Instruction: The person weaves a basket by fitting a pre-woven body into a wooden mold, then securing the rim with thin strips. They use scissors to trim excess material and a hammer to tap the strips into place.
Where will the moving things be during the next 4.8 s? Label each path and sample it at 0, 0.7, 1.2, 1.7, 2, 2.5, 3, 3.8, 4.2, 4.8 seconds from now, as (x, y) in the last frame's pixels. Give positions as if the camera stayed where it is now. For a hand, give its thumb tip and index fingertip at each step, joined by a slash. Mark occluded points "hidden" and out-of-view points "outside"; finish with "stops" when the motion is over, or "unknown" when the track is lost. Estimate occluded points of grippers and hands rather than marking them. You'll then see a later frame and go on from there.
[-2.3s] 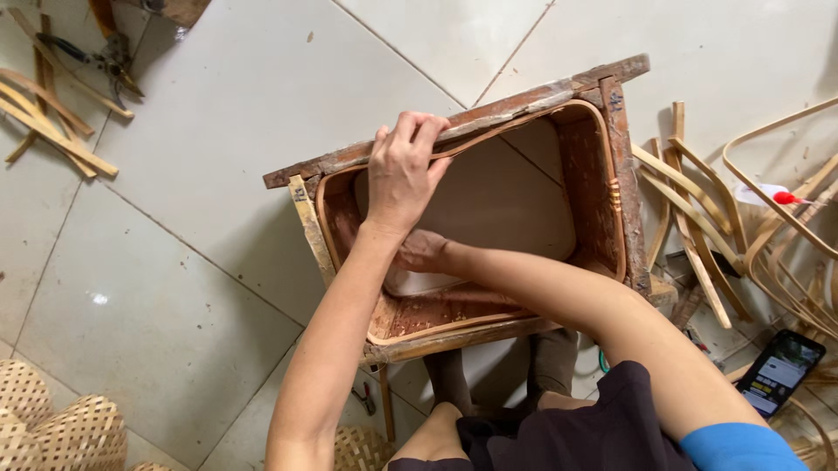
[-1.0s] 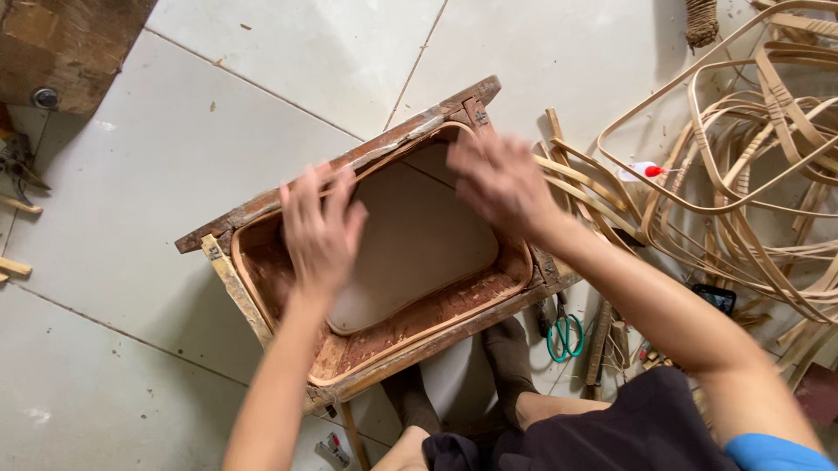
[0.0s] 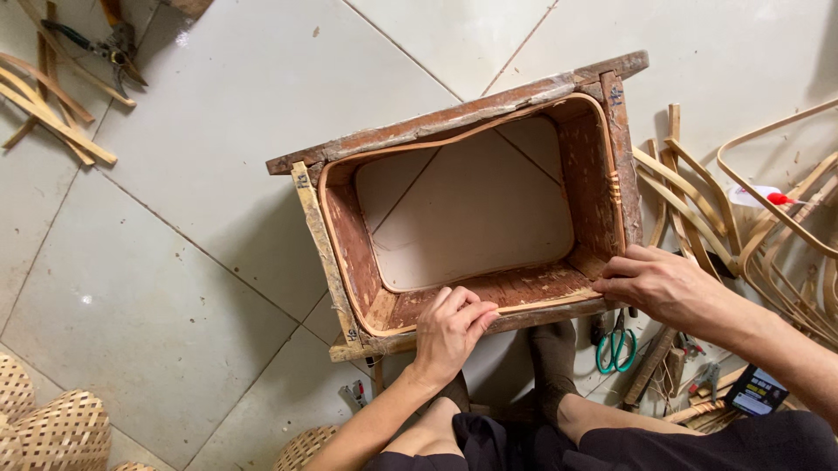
woven bamboo basket body: (308, 449) (308, 449) (308, 449) (308, 449) (308, 449) (231, 450) (274, 420) (28, 207) (470, 171) (463, 164)
left hand: (497, 319)/(490, 309) (439, 280)/(435, 226) (492, 122)/(451, 111) (228, 325)/(183, 326) outside outside outside (207, 382)/(209, 358) (435, 334)/(463, 321) (445, 169)/(438, 107)
right hand: (611, 304)/(596, 281) (562, 287)/(556, 255) (483, 317)/(467, 294) (507, 243)/(495, 208) (511, 233)/(484, 201) (505, 231)/(481, 200) (503, 231)/(476, 203) (555, 141)/(537, 104) (547, 57)/outside (488, 157)/(496, 148)

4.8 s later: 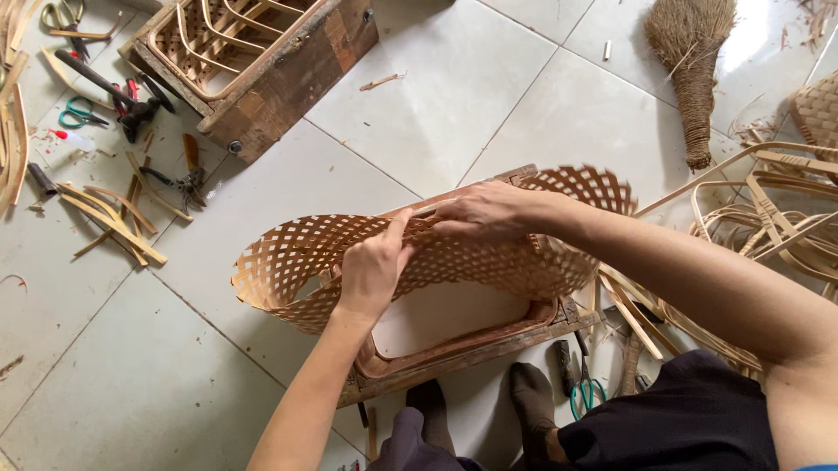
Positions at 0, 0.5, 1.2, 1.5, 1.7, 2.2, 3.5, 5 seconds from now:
woven bamboo basket body: (432, 255) (435, 252) (332, 276) (402, 296) (428, 288) (441, 293) (440, 288) (429, 298)
left hand: (413, 247)/(405, 204) (415, 243)/(408, 225) (55, 386)/(80, 311) (210, 387)/(220, 346) (281, 350)/(272, 314) (344, 333)/(328, 309) (408, 293)/(413, 276) (470, 341)/(458, 323)
right hand: (440, 234)/(448, 232) (454, 247)/(454, 231) (400, 260)/(387, 263) (429, 280)/(415, 274) (457, 275)/(438, 268) (474, 284)/(454, 276) (437, 285)/(439, 281) (532, 290)/(526, 253)

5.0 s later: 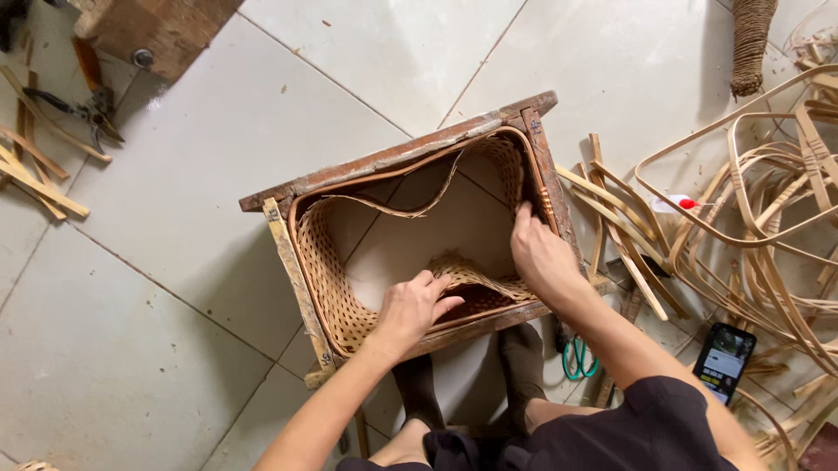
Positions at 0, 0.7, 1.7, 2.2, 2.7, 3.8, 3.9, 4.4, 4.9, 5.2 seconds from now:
woven bamboo basket body: (412, 249) (431, 249) (428, 248) stops
left hand: (459, 300)/(445, 278) (316, 222)/(283, 180) (395, 359)/(371, 312) (472, 350)/(470, 295) (482, 338)/(474, 296) (438, 233)/(426, 212) (468, 301)/(460, 271) (425, 204)/(418, 202) (421, 216)/(414, 217) (464, 271)/(433, 221)
right hand: (532, 243)/(527, 199) (419, 213)/(415, 208) (494, 159)/(487, 128) (527, 139)/(499, 92) (524, 136)/(498, 98) (514, 150)/(502, 96) (498, 171)/(494, 127) (517, 160)/(519, 123) (527, 129)/(508, 94) (483, 181)/(467, 160)

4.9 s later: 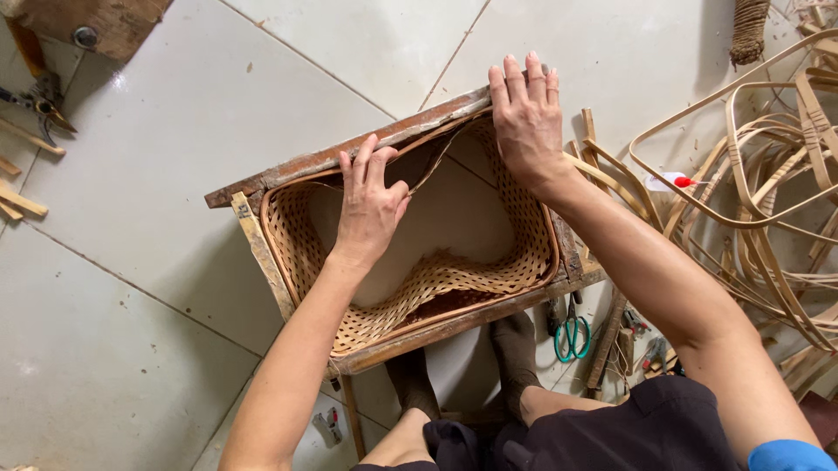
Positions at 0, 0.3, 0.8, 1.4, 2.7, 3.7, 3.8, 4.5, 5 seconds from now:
left hand: (407, 200)/(399, 202) (453, 258)/(419, 207) (457, 334)/(463, 294) (469, 330)/(459, 295) (444, 328)/(444, 297) (459, 303)/(465, 272) (450, 253)/(436, 196) (405, 186)/(380, 109) (396, 166)/(377, 117)
right hand: (517, 102)/(496, 64) (471, 162)/(453, 139) (447, 301)/(430, 294) (443, 289)/(445, 285) (465, 306)/(460, 291) (544, 291)/(547, 279) (526, 321)/(509, 273) (378, 366)/(339, 331) (385, 175)/(372, 168)

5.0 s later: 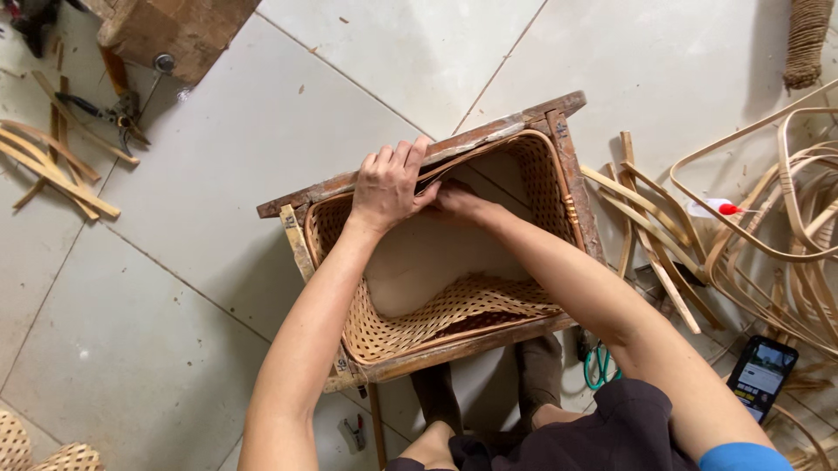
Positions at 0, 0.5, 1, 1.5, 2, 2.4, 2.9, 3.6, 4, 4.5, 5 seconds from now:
woven bamboo basket body: (443, 251) (442, 255) (438, 260) (436, 271) (446, 256) stops
rectangular bamboo hoop: (773, 170) (773, 170) (773, 170) outside outside (530, 156) (468, 227) (454, 230) (449, 234) (450, 245) (450, 243)
left hand: (435, 181)/(420, 134) (429, 185)/(420, 141) (439, 172)/(407, 160) (431, 184)/(407, 154) (444, 223)/(445, 209) (483, 279)/(492, 243) (480, 297)/(489, 286) (457, 308)/(462, 297) (458, 297)/(459, 289) (408, 214)/(403, 192) (407, 210)/(411, 190)
right hand: (423, 189)/(411, 181) (397, 201)/(390, 190) (411, 188)/(400, 178) (674, 197)/(685, 172) (793, 167)/(809, 175) (823, 175)/(768, 192) (502, 143)/(504, 137) (522, 139)/(530, 137) (547, 158)/(537, 153) (569, 203)/(537, 174) (565, 218)/(533, 189)

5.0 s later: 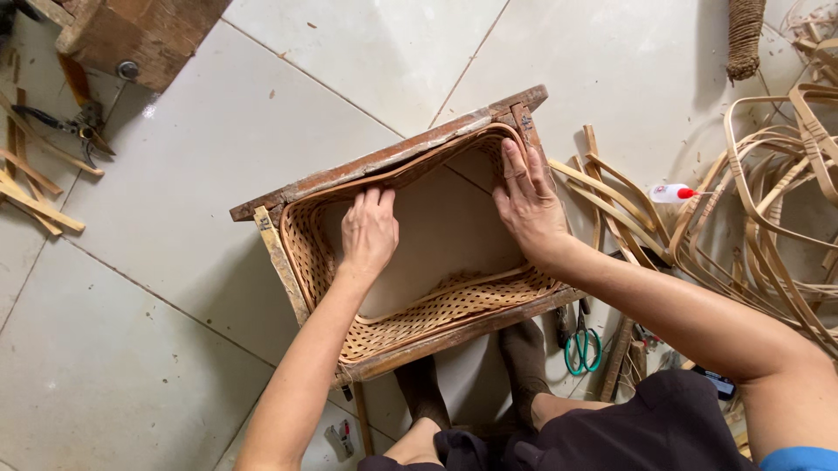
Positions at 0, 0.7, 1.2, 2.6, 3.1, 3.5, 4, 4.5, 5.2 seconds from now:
rectangular bamboo hoop: (427, 239) (429, 235) (425, 240) (420, 256) stops
green-handled scissors: (581, 344) (581, 344) (581, 344) (581, 344) (581, 344) (581, 344) (563, 343) (619, 326) (552, 321)
left hand: (383, 211)/(386, 192) (379, 194)/(381, 204) (373, 316)/(369, 310) (444, 339)/(450, 323) (460, 331)/(466, 321) (434, 332)/(443, 326) (428, 321)/(437, 314) (458, 316)/(467, 306) (464, 326)/(466, 314)
right hand: (536, 211)/(504, 185) (514, 232)/(507, 208) (446, 302)/(452, 298) (528, 254)/(515, 242) (631, 305)/(621, 294) (614, 325)/(613, 315) (559, 359)/(574, 339) (595, 343)/(608, 325) (553, 338)/(551, 293)

